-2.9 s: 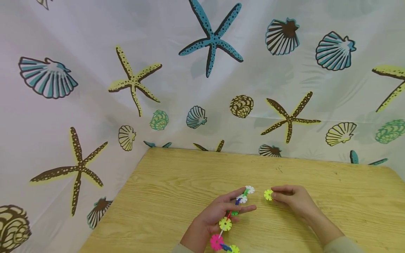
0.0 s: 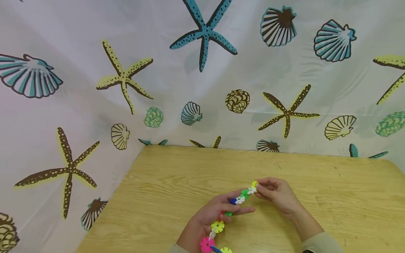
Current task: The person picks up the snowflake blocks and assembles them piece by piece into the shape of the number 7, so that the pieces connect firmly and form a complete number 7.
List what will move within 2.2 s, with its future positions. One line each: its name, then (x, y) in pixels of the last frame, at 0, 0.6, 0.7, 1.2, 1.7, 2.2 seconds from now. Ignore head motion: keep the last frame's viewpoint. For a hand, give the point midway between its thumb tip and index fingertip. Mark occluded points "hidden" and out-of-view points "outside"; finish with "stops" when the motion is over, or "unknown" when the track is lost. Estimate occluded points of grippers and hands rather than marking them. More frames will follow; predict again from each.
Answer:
multicolored snowflake block chain: (223, 219) (235, 211) (237, 208) (236, 196) (242, 186) (262, 187)
yellow snowflake block: (254, 185) (265, 180) (267, 180) (275, 176) (287, 182) (305, 214)
left hand: (231, 190) (232, 195) (231, 199) (213, 184) (215, 178) (235, 171)
right hand: (240, 179) (249, 173) (250, 172) (258, 169) (270, 174) (285, 203)

